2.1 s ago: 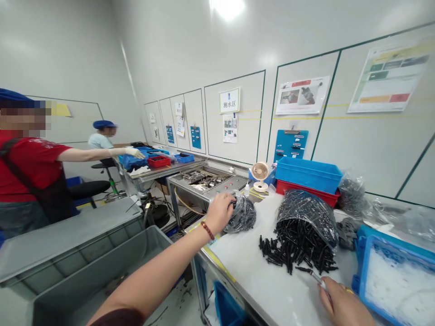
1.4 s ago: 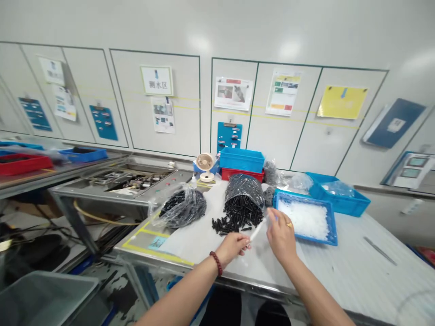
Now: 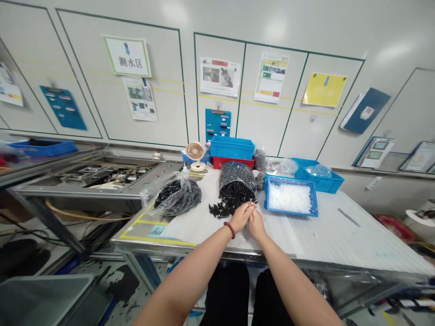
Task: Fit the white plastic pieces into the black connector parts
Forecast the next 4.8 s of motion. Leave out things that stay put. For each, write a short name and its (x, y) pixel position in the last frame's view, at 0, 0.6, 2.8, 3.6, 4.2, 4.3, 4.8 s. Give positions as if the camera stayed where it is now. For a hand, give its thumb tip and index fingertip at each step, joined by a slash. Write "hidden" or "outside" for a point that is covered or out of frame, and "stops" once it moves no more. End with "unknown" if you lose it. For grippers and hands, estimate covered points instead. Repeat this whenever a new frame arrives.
white-handled trimming knife: (253, 206) (252, 205) (242, 196) (250, 203) (252, 207) (252, 207) (250, 213)
right hand: (248, 207)/(242, 209) (248, 208)/(242, 210) (243, 201)/(239, 195) (249, 203)/(248, 207) (250, 206)/(254, 214) (251, 207)/(254, 214) (249, 213)/(252, 218)

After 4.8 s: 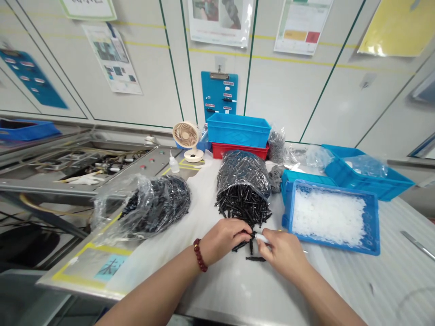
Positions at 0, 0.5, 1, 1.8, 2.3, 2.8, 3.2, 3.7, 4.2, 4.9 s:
white-handled trimming knife: (261, 238) (259, 238) (262, 239) (262, 230) (263, 233) (261, 237) (258, 243) (259, 241) (263, 242) (264, 230)
bunch of black connector parts: (247, 234) (247, 234) (249, 234) (235, 237) (238, 223) (241, 229) (243, 237) (242, 233) (243, 235) (236, 228)
left hand: (251, 235)/(252, 236) (252, 236)/(256, 236) (251, 235)/(255, 239) (231, 238)/(232, 241) (241, 225)/(244, 223) (244, 233)/(247, 232) (247, 242)/(250, 241) (246, 238)/(250, 239) (247, 239)/(251, 241) (242, 227)/(238, 229)
right hand: (260, 239)/(264, 246) (259, 240)/(263, 246) (258, 239)/(265, 247) (262, 232)/(262, 239) (261, 234)/(264, 243) (261, 238)/(263, 246) (257, 244)/(260, 249) (259, 243)/(260, 250) (256, 241)/(263, 250) (263, 231)/(260, 229)

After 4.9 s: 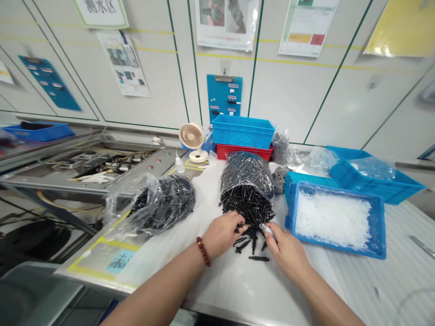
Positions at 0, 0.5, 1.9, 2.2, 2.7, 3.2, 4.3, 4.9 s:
white-handled trimming knife: (268, 230) (265, 230) (263, 242) (261, 239) (265, 241) (267, 232) (258, 240) (258, 239)
bunch of black connector parts: (240, 227) hidden (244, 236) (242, 235) (242, 236) (233, 223) (241, 232) (241, 232)
left hand: (245, 226)/(242, 229) (243, 235)/(245, 232) (254, 238)/(254, 241) (253, 234)/(256, 237) (252, 235)/(257, 239) (246, 226)/(240, 228) (249, 237)/(251, 236) (251, 237)/(255, 236)
right hand: (267, 231)/(264, 229) (265, 232)/(263, 234) (261, 241)/(264, 250) (263, 242)/(262, 248) (260, 240)/(267, 249) (266, 233)/(266, 237) (264, 245)/(262, 249) (263, 244)/(260, 250)

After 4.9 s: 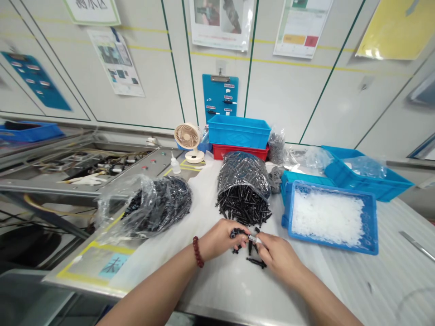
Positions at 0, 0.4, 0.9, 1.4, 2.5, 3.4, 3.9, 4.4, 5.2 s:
white-handled trimming knife: (255, 239) (255, 239) (257, 241) (260, 242) (260, 231) (257, 237) (255, 236) (255, 236) (262, 240)
left hand: (248, 237)/(251, 236) (247, 235)/(250, 236) (247, 237)/(251, 237) (249, 239)/(253, 239) (234, 235)/(238, 231) (253, 233)/(258, 234) (247, 231)/(252, 229) (247, 231)/(251, 230) (252, 236)/(255, 236)
right hand: (259, 244)/(257, 250) (260, 243)/(259, 251) (259, 242)/(262, 252) (256, 241)/(262, 250) (262, 233)/(260, 240) (258, 237)/(259, 247) (262, 242)/(254, 245) (262, 240)/(257, 247) (259, 239)/(266, 249)

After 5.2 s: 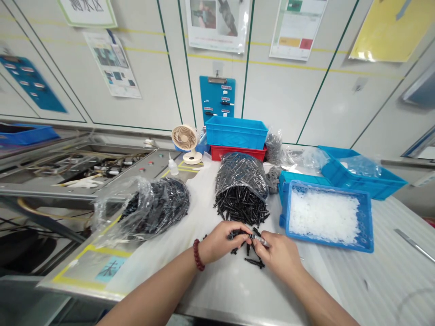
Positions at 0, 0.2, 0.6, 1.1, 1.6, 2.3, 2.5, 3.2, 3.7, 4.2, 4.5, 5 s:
white-handled trimming knife: (260, 240) (261, 230) (258, 228) (259, 230) (255, 234) (255, 242) (257, 244) (252, 240) (258, 244) (265, 237) (263, 235) (257, 229)
bunch of black connector parts: (237, 234) (224, 217) (221, 216) (227, 222) (232, 227) (239, 237) (239, 238) (233, 233) (237, 239) (232, 222) (120, 204) (131, 193)
left hand: (249, 236)/(253, 237) (237, 212)/(234, 218) (234, 210)/(229, 212) (232, 227)/(234, 227) (242, 228)/(244, 229) (246, 242)/(249, 240) (247, 243)/(250, 241) (242, 235)/(246, 236) (245, 242)/(249, 242) (241, 223)/(245, 220) (139, 196)/(145, 192) (149, 193)/(154, 189)
right hand: (257, 239)/(264, 249) (262, 233)/(260, 236) (261, 233)/(256, 227) (262, 234)/(259, 238) (261, 238)/(261, 246) (256, 243)/(259, 252) (254, 242)/(262, 253) (258, 244)/(255, 248) (254, 243)/(262, 252) (257, 236)/(264, 245) (259, 237)/(261, 240) (260, 235)/(254, 227)

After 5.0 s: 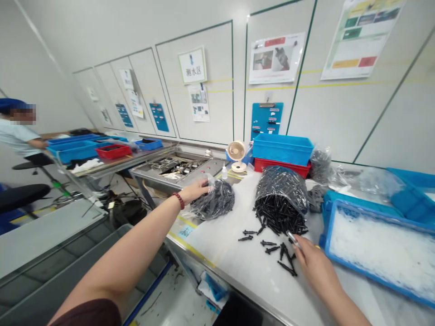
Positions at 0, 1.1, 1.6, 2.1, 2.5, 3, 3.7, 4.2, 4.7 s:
white-handled trimming knife: (294, 239) hidden hidden hidden (289, 242) (304, 238) (307, 243) (304, 247) (300, 251)
black connector part: hidden hidden hidden hidden hidden hidden hidden (290, 230) (289, 242)

